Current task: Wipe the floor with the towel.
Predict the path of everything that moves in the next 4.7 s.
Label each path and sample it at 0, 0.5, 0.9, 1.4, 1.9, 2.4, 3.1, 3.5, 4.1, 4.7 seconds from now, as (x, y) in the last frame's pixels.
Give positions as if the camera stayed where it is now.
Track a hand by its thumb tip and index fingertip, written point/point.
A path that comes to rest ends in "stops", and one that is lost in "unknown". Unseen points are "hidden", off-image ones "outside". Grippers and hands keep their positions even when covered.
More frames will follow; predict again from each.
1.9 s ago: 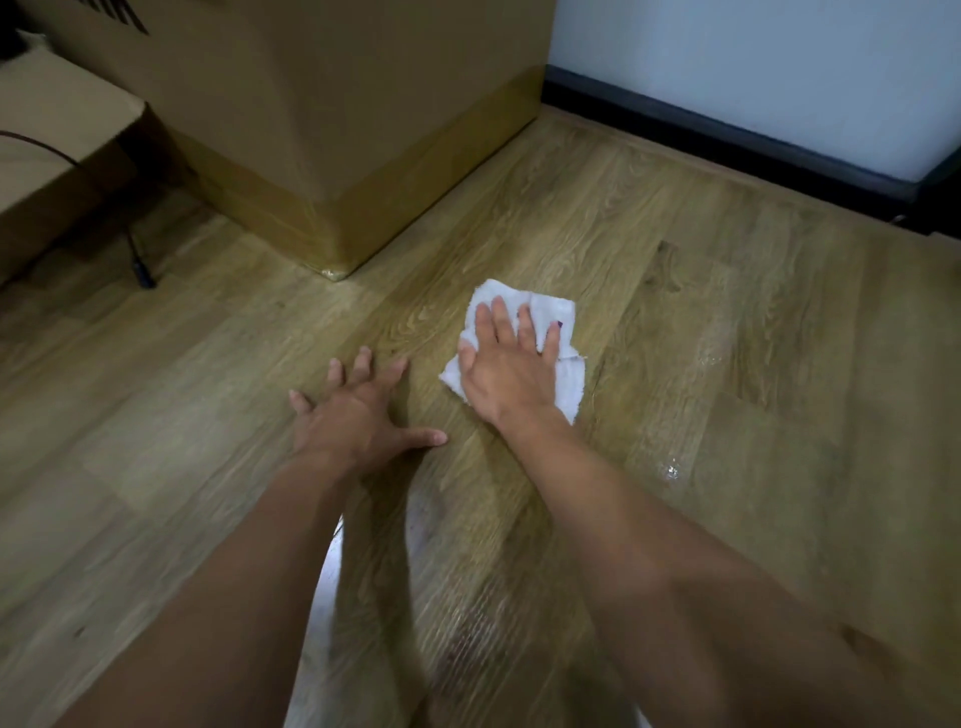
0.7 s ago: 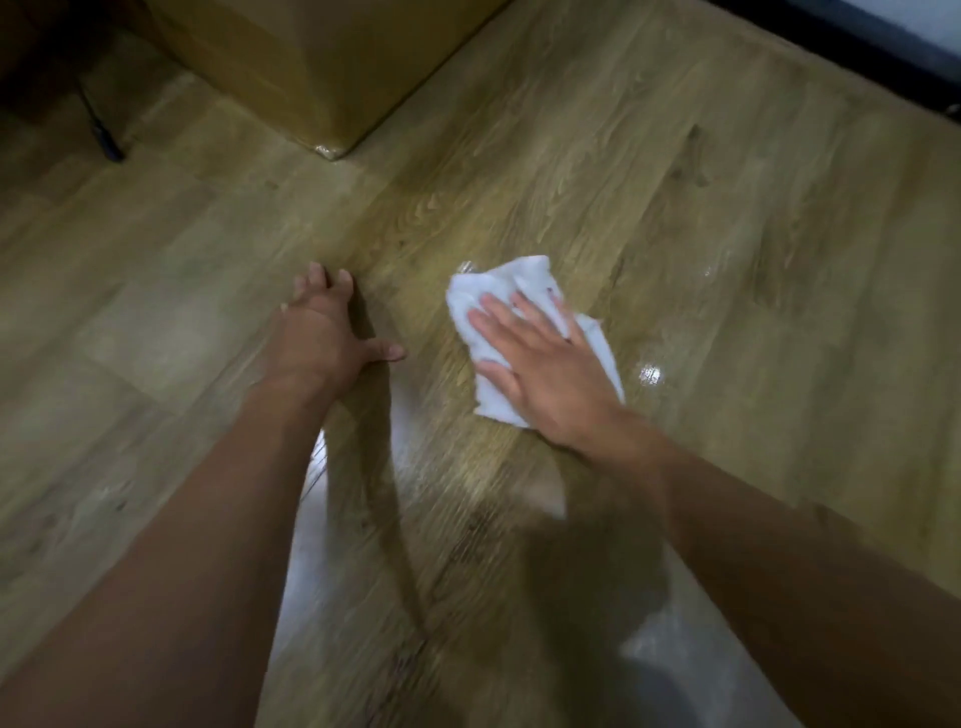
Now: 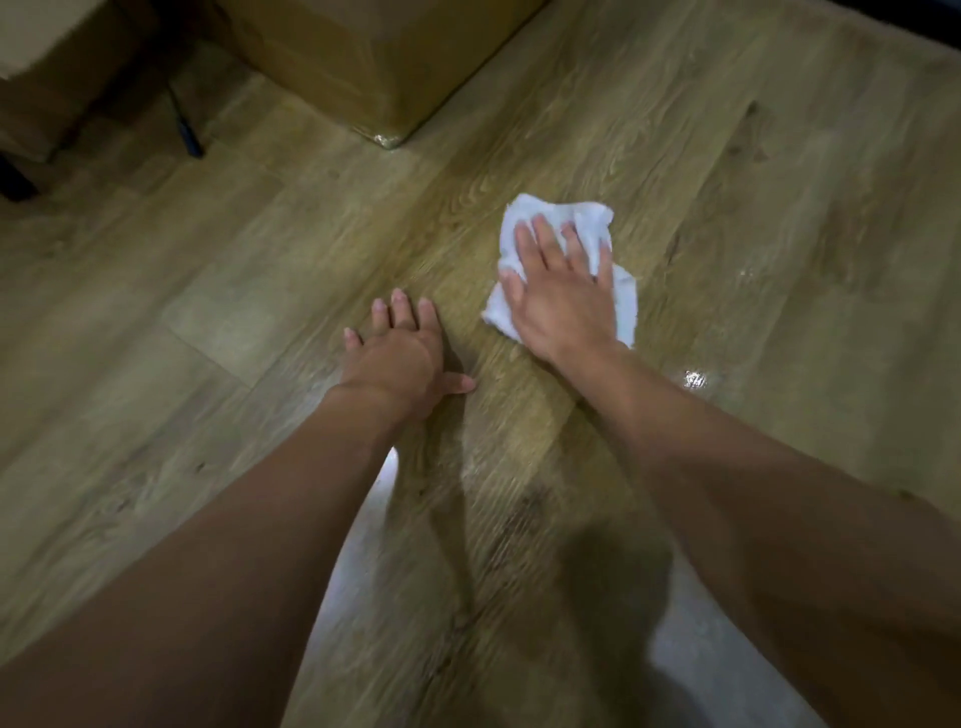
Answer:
white towel: (562, 275) (601, 363) (665, 469) (748, 455) (809, 489) (852, 504) (835, 647) (914, 564) outside outside
left hand: (470, 376)/(420, 291) (622, 360)/(606, 340) (691, 516)/(672, 438) (649, 445)/(637, 369) (684, 485)/(689, 388) (676, 491)/(705, 408) (698, 555)/(756, 444) (735, 575)/(763, 447) (773, 587)/(806, 516) (869, 679)/(917, 540)
right hand: (511, 270)/(526, 227) (552, 381)/(560, 318) (594, 489)/(612, 416) (694, 460)/(705, 408) (757, 495)/(764, 438) (795, 489)/(820, 437) (787, 649)/(800, 575) (822, 554)/(863, 495) (903, 627)/(934, 562) outside

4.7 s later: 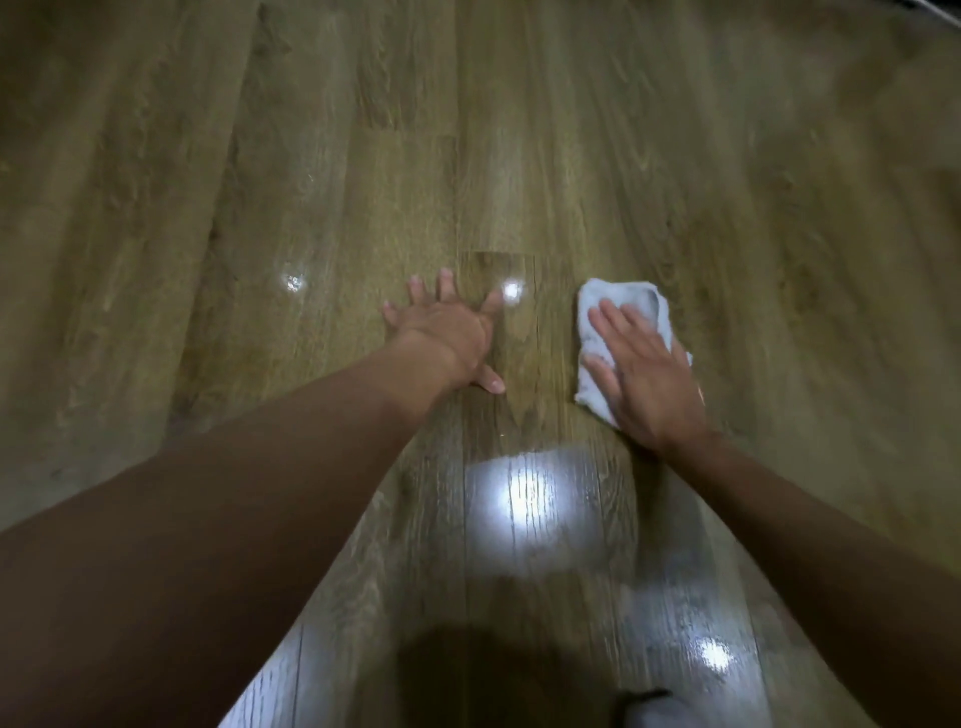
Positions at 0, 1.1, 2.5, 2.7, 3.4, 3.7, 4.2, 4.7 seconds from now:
white towel: (631, 354) (702, 341) (769, 362) (774, 316) (838, 288) (845, 370) (876, 393) (932, 404)
left hand: (501, 387)/(491, 279) (565, 408)/(555, 290) (683, 389)/(690, 303) (674, 394)/(682, 291) (704, 351)/(689, 299) (712, 376)/(729, 305) (763, 378)/(781, 303) (847, 378)/(840, 331)
right hand: (594, 342)/(602, 299) (664, 337)/(666, 298) (734, 363)/(735, 322) (745, 308)/(756, 274) (810, 287)/(828, 260) (811, 371)/(806, 332) (850, 380)/(849, 341) (894, 399)/(887, 364)

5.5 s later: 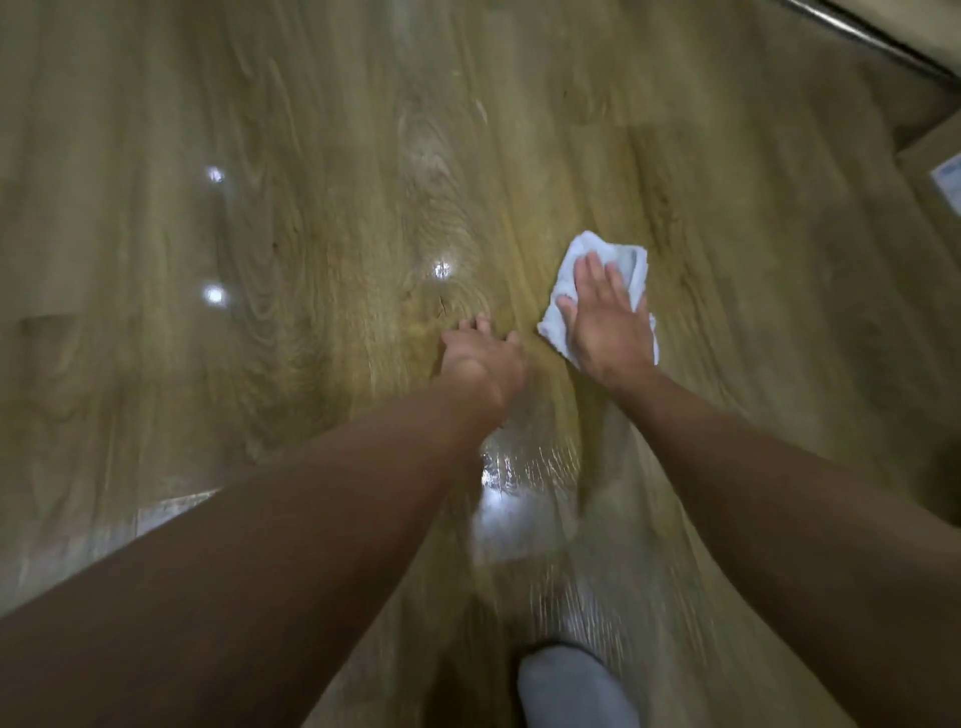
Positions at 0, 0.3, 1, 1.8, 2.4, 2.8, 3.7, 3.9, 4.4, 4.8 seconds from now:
white towel: (601, 302) (612, 409) (666, 317) (711, 393) (754, 400) (797, 384) (879, 380) (884, 385) (839, 388) (764, 526)
left hand: (502, 407)/(513, 330) (524, 415)/(548, 317) (550, 363)/(588, 320) (624, 411)/(617, 350) (629, 385)/(668, 316) (704, 419)/(716, 315) (702, 414)/(719, 312) (695, 414)/(715, 318) (679, 404)/(709, 321) (671, 448)/(663, 350)
right hand: (573, 300)/(592, 262) (575, 404)/(587, 361) (635, 314)/(646, 280) (682, 384)/(694, 351) (722, 401)/(724, 364) (768, 384)/(769, 352) (947, 345)/(953, 313) (842, 345)/(858, 319) (802, 351)/(826, 325) (721, 491)/(726, 453)

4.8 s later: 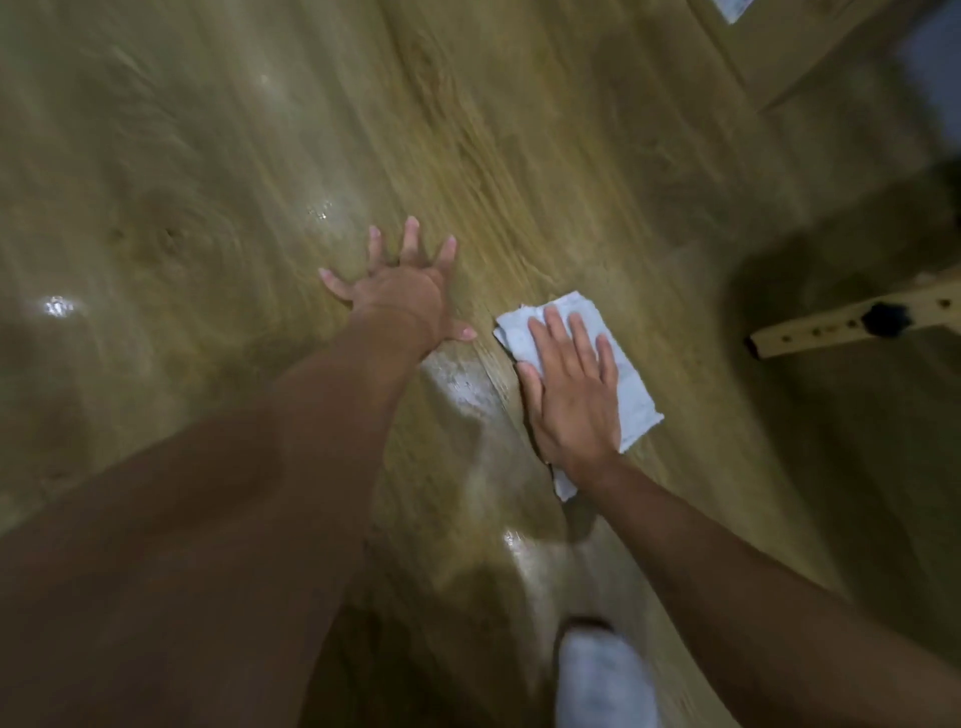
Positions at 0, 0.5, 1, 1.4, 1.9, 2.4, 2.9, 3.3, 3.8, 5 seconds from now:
white towel: (577, 384) (576, 301) (569, 325) (554, 345) (523, 427) (468, 494) (371, 577) (301, 468) (227, 452) (42, 636)
left hand: (476, 334)/(449, 232) (475, 333)/(450, 230) (458, 411)/(437, 315) (395, 529)/(383, 415) (392, 532)/(380, 415) (396, 530)/(301, 420) (253, 643)/(198, 497) (198, 668)/(100, 555) (170, 689)/(34, 591) outside
right hand: (529, 363)/(537, 325) (523, 304)/(525, 261) (524, 311)/(521, 269) (507, 336)/(498, 293) (483, 424)/(464, 377) (418, 520)/(390, 472) (318, 603)/(286, 560) (225, 514)/(207, 461) (137, 479)/(119, 420) outside

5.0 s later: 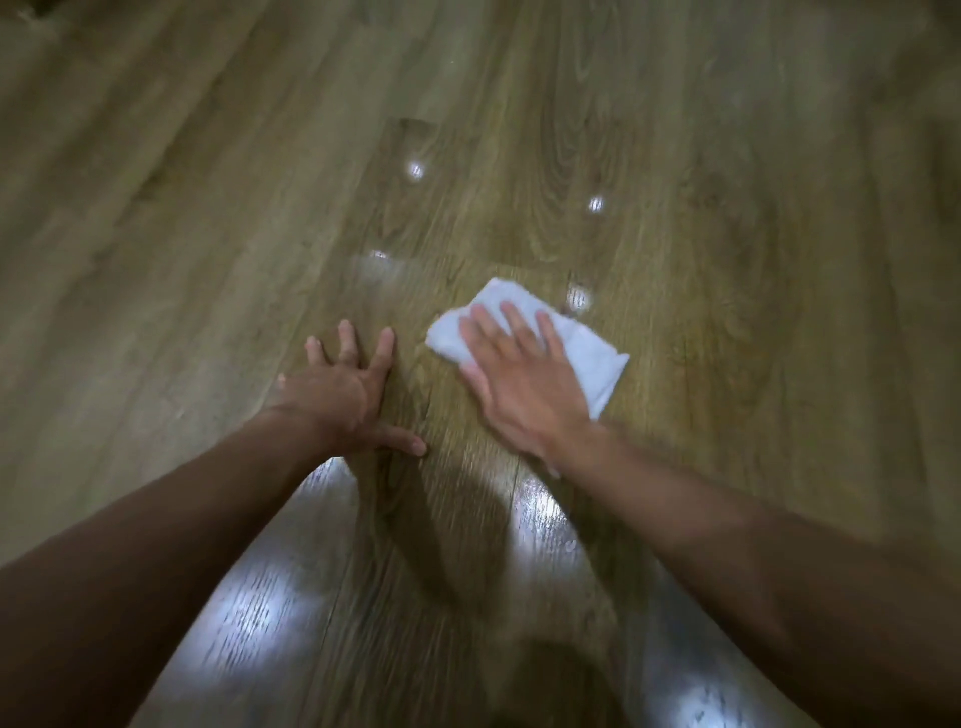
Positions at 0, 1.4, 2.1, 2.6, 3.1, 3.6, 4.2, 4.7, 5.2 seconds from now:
white towel: (527, 360) (426, 396) (391, 346) (356, 365) (318, 381) (280, 385) (253, 347) (211, 383) (227, 276)
left hand: (429, 451)/(388, 328) (352, 411)/(337, 295) (328, 402)/(306, 283) (286, 408)/(275, 290) (257, 407)/(252, 291) (212, 391)/(186, 295) (161, 413)/(158, 306) (167, 329)/(181, 291) (195, 265)/(206, 216)
right hand: (473, 359)/(476, 316) (372, 390)/(372, 343) (332, 323)/(343, 285) (295, 354)/(303, 315) (256, 364)/(261, 320) (217, 388)/(224, 347) (189, 357)/(183, 320) (158, 399)/(192, 338) (205, 277)/(217, 231)

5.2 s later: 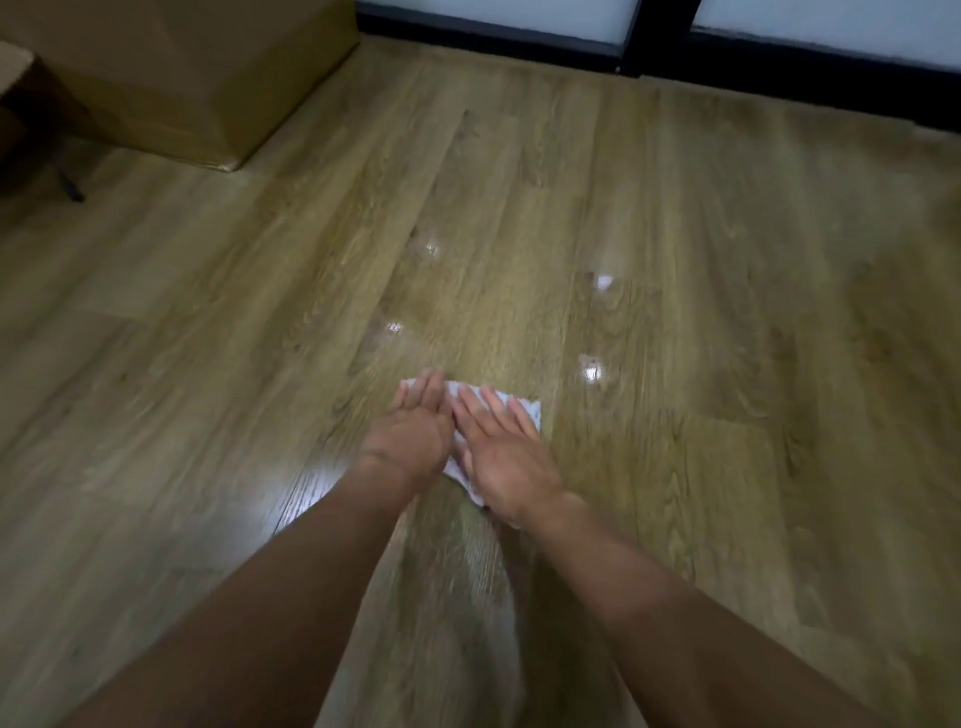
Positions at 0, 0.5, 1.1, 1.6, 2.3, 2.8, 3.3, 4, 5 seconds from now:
white towel: (473, 432) (418, 405) (396, 393) (388, 401) (341, 409) (299, 390) (280, 398) (240, 415) (201, 515)
left hand: (445, 422)/(448, 371) (398, 421)/(388, 367) (378, 412)/(364, 363) (370, 419)/(359, 369) (317, 432)/(304, 393) (272, 405)/(261, 362) (263, 408)/(256, 368) (229, 431)/(211, 391) (186, 540)/(175, 484)
right hand: (460, 436)/(462, 387) (402, 426)/(408, 376) (392, 421)/(388, 374) (384, 420)/(383, 374) (344, 453)/(337, 397) (287, 409)/(286, 369) (289, 425)/(287, 388) (260, 450)/(250, 411) (209, 551)/(205, 496)

